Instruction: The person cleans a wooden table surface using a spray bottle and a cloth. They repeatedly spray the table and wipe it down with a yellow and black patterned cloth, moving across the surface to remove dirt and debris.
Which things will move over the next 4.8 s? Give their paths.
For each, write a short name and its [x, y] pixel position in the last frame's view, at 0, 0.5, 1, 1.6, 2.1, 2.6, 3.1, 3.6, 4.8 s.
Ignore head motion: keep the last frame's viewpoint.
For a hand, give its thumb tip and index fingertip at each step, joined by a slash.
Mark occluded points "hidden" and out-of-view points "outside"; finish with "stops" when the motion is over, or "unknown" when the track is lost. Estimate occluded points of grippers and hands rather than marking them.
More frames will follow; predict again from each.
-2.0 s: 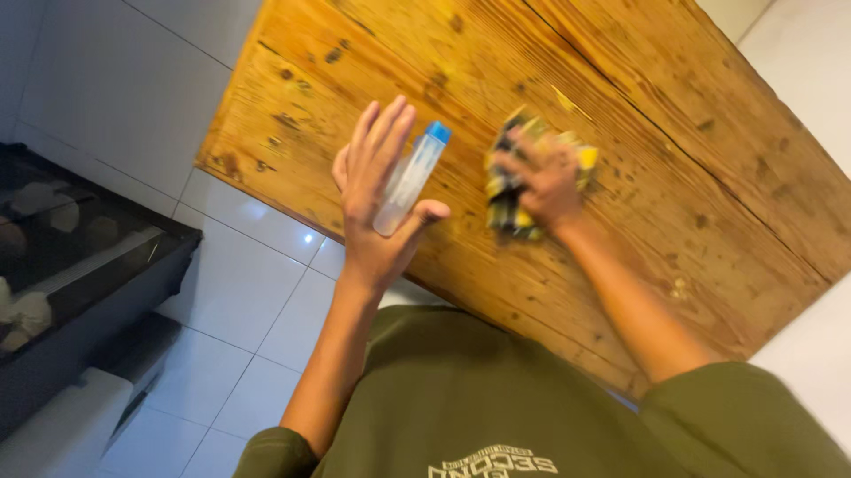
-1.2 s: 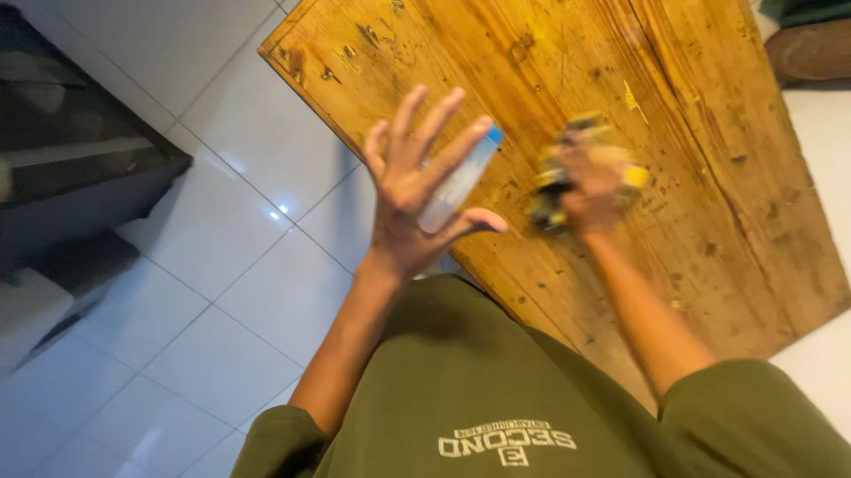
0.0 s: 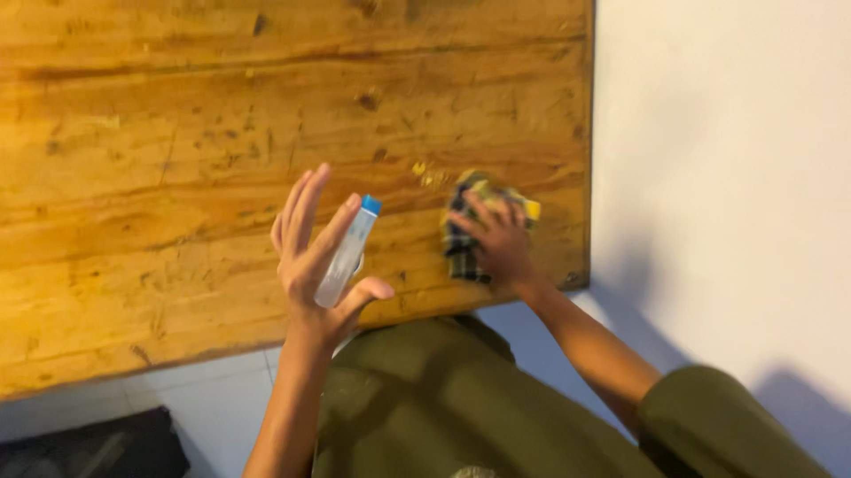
clear spray bottle with blue nozzle: [347, 252] [341, 205] [91, 224] outside outside outside [69, 308] [409, 203] [160, 285]
yellow and black plaid cloth: [487, 226] [455, 171] [393, 58] [191, 110] [153, 245] [199, 174] [350, 232] [480, 222] [352, 173]
left hand: [402, 291]/[358, 198] [391, 244]/[339, 142] [158, 248]/[79, 158] outside outside outside [105, 314]/[63, 261] [451, 216]/[426, 156] [188, 273]/[152, 228]
right hand: [475, 239]/[450, 212] [443, 192]/[418, 162] [384, 65]/[359, 19] [192, 117]/[137, 94] [171, 257]/[121, 254] [189, 185]/[155, 149] [360, 249]/[322, 223] [475, 231]/[457, 206] [336, 180]/[301, 153]

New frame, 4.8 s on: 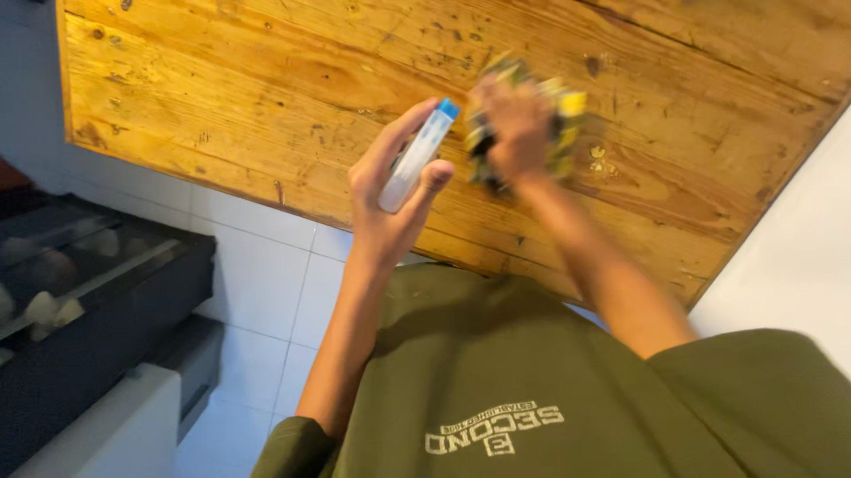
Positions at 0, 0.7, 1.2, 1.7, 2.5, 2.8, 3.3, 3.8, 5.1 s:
clear spray bottle with blue nozzle: [418, 157] [6, 191] [19, 247] [296, 153] [224, 163] [157, 144] [318, 138] [669, 216] [701, 233]
yellow and black plaid cloth: [523, 125] [302, 36] [178, 140] [522, 184] [399, 98] [292, 81] [544, 192] [621, 238] [686, 283]
left hand: [458, 158]/[432, 99] [27, 178]/outside [42, 226]/outside [310, 161]/[303, 120] [243, 169]/[226, 125] [177, 160]/[144, 105] [365, 154]/[295, 46] [698, 242]/[704, 182] [722, 278]/[723, 185]
right hand: [501, 125]/[489, 84] [303, 52]/outside [180, 158]/[127, 150] [519, 202]/[498, 156] [392, 112]/[361, 74] [266, 103]/[247, 72] [543, 198]/[537, 156] [616, 240]/[612, 208] [681, 288]/[694, 257]

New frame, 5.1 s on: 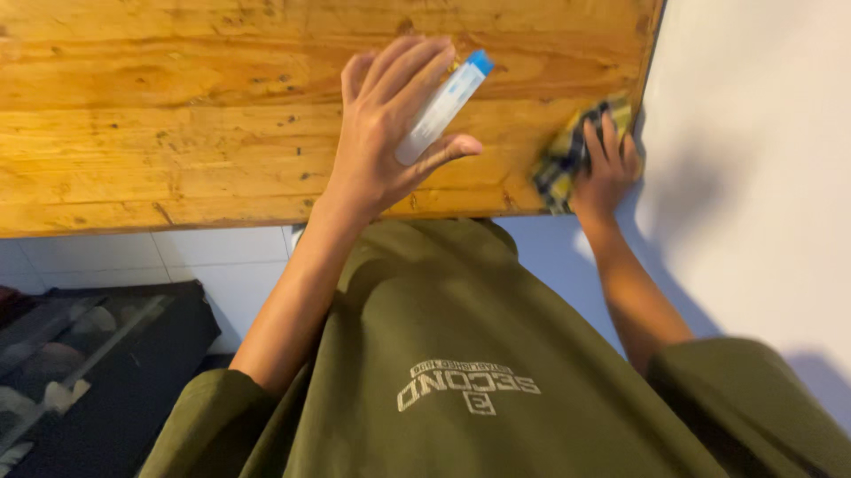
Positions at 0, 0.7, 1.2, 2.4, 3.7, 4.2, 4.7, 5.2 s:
clear spray bottle with blue nozzle: [443, 109] [125, 219] outside [269, 114] [6, 193] outside outside [252, 190]
yellow and black plaid cloth: [588, 155] [464, 104] outside [460, 96] outside outside [154, 172] [557, 144]
left hand: [483, 148]/[443, 47] [164, 238]/[99, 180] outside [302, 129]/[286, 78] [10, 186]/[17, 155] outside outside/[4, 252] [262, 191]/[274, 161]
right hand: [587, 162]/[585, 125] [443, 102]/[450, 61] outside [461, 111]/[443, 65] outside outside [165, 178]/[120, 181] [561, 148]/[565, 104]

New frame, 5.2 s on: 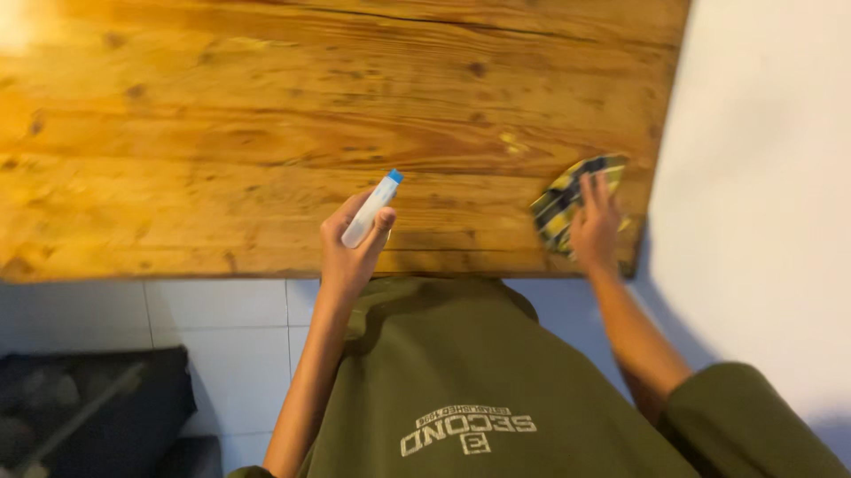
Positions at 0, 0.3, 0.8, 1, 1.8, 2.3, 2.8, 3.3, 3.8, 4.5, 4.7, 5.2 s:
clear spray bottle with blue nozzle: [371, 210] [462, 199] [394, 215] [378, 202] [126, 304] [135, 362] [294, 327] [433, 285] [370, 289] [187, 297] [112, 345] [128, 392]
yellow and black plaid cloth: [580, 206] [589, 236] [573, 52] [464, 125] [201, 63] [125, 264] [480, 199] [588, 248] [578, 83] [321, 27] [166, 26] [45, 271]
left hand: [390, 207]/[386, 190] [487, 200]/[469, 182] [418, 207]/[402, 198] [398, 195]/[382, 184] [132, 288]/[136, 272] [137, 346]/[135, 336] [308, 323]/[296, 299] [454, 283]/[439, 261] [390, 276]/[381, 262] [202, 283]/[192, 261] [123, 324]/[105, 309] [126, 374]/[121, 361]
right hand: [583, 209]/[587, 175] [592, 240]/[592, 209] [571, 58]/[570, 18] [468, 134]/[439, 105] [209, 68]/[159, 41] [127, 273]/[89, 287] [488, 207]/[452, 185] [592, 257]/[581, 225] [574, 85]/[579, 45] [320, 29]/outside [162, 31]/outside [52, 278]/outside

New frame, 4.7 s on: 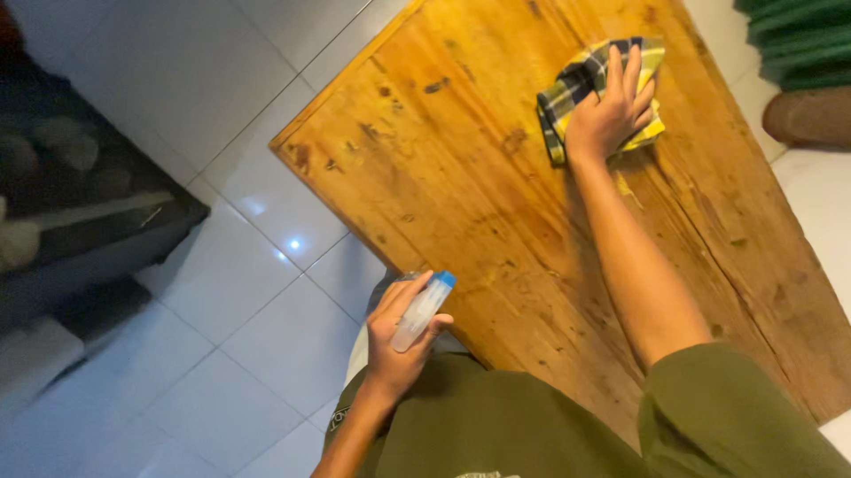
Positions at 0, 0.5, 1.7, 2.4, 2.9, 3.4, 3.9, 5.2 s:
clear spray bottle with blue nozzle: [422, 312] [365, 332] outside outside [430, 435] [238, 307] [344, 257] [342, 272]
yellow and black plaid cloth: [601, 101] [334, 143] outside [602, 440] [543, 327] [326, 187] [471, 159] [660, 150]
left hand: [457, 316]/[430, 275] [392, 329]/[369, 297] outside outside [462, 433]/[450, 395] [265, 294]/[266, 265] [381, 254]/[368, 222] [374, 270]/[364, 235]
right hand: [592, 98]/[613, 50] [328, 149]/[298, 120] [668, 477]/[675, 454] [596, 432]/[587, 410] [531, 323]/[518, 295] [303, 192]/[272, 169] [462, 157]/[448, 124] [648, 149]/[668, 102]

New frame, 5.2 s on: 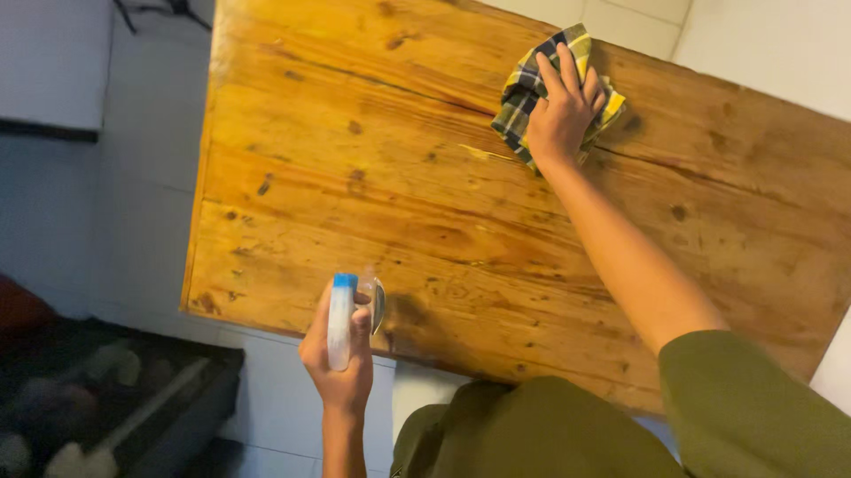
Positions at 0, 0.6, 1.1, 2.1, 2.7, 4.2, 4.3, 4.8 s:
clear spray bottle with blue nozzle: [344, 321] [221, 442] [456, 454] [470, 399] [491, 385] [783, 449] [770, 443] [701, 396]
yellow and black plaid cloth: [557, 100] [373, 241] [632, 296] [537, 307] [660, 410] outside outside [682, 309]
left hand: [365, 307]/[350, 286] [236, 420]/[206, 401] [485, 449]/[456, 404] [502, 396]/[484, 361] [524, 382]/[505, 352] [813, 458]/[779, 420] [801, 444]/[766, 408] [736, 396]/[702, 364]
right hand: [548, 104]/[540, 63] [377, 249]/[338, 232] [630, 304]/[613, 267] [531, 312]/[516, 286] [654, 411]/[682, 386] outside outside [674, 310]/[651, 300]

